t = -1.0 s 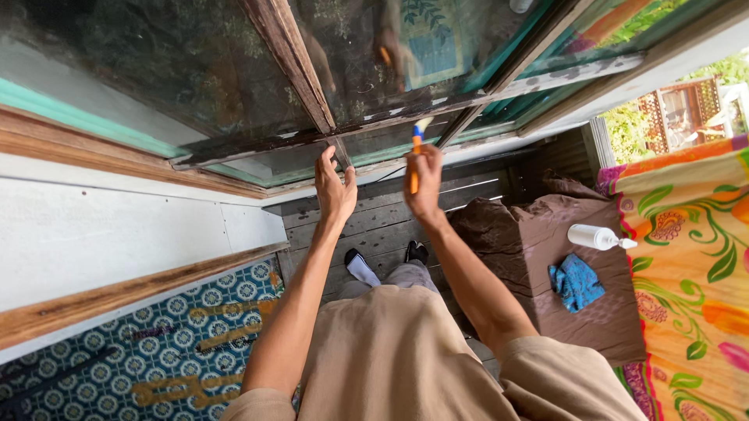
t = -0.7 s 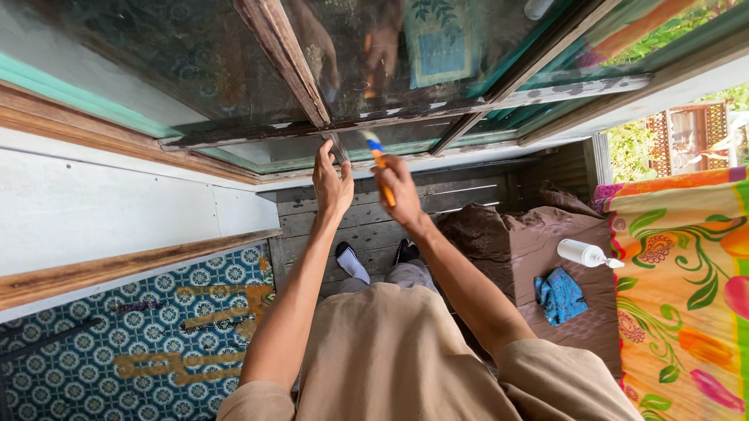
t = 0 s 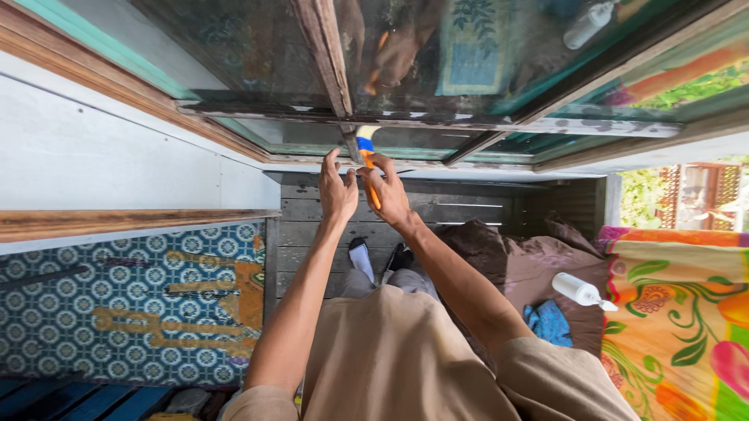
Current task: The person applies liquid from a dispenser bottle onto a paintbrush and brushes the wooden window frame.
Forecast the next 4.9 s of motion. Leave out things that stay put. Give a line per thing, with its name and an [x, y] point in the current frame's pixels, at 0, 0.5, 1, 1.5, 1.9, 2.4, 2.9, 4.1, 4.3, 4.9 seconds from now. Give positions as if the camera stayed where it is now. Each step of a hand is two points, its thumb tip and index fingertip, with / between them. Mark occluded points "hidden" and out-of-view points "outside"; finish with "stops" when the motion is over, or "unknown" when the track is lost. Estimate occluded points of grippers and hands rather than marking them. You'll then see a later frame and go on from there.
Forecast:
orange and blue paintbrush: [369, 165] [426, 166] [352, 173] [481, 184] [476, 174] [576, 189] [604, 188] [561, 191] [587, 188] [653, 182]
left hand: [351, 171]/[336, 150] [345, 168]/[336, 145] [337, 166]/[333, 145] [387, 170]/[392, 150] [429, 172]/[438, 138] [491, 176]/[504, 146] [498, 177]/[512, 145] [491, 178]/[499, 147] [498, 179]/[507, 148] [530, 177]/[548, 147]
right hand: [367, 179]/[364, 169] [413, 173]/[412, 168] [351, 182]/[347, 177] [468, 186]/[468, 182] [474, 188]/[472, 182] [567, 196]/[569, 191] [591, 193]/[594, 188] [560, 198]/[556, 194] [581, 195]/[576, 194] [647, 183]/[642, 180]

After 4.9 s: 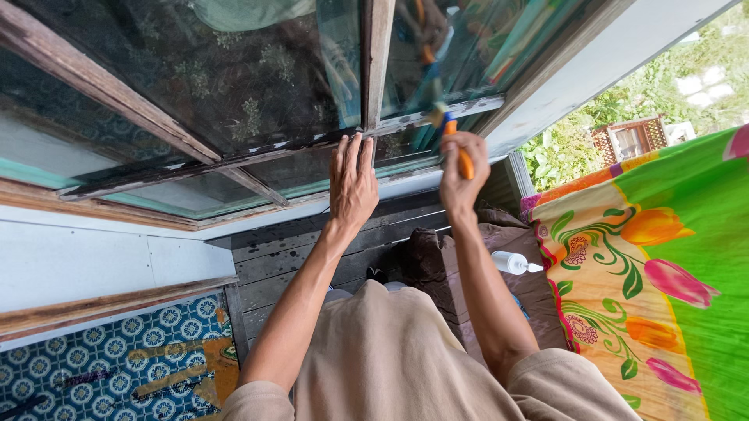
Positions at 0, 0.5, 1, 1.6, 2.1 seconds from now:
orange and blue paintbrush: [453, 139] [390, 175] [440, 153] [434, 156] [435, 211]
left hand: [370, 168]/[368, 138] [366, 173]/[360, 146] [362, 183]/[355, 156] [359, 185]/[355, 158] [392, 202]/[398, 178]
right hand: [450, 142]/[445, 141] [394, 184]/[390, 182] [438, 159]/[436, 155] [429, 158]/[427, 156] [430, 214]/[430, 209]

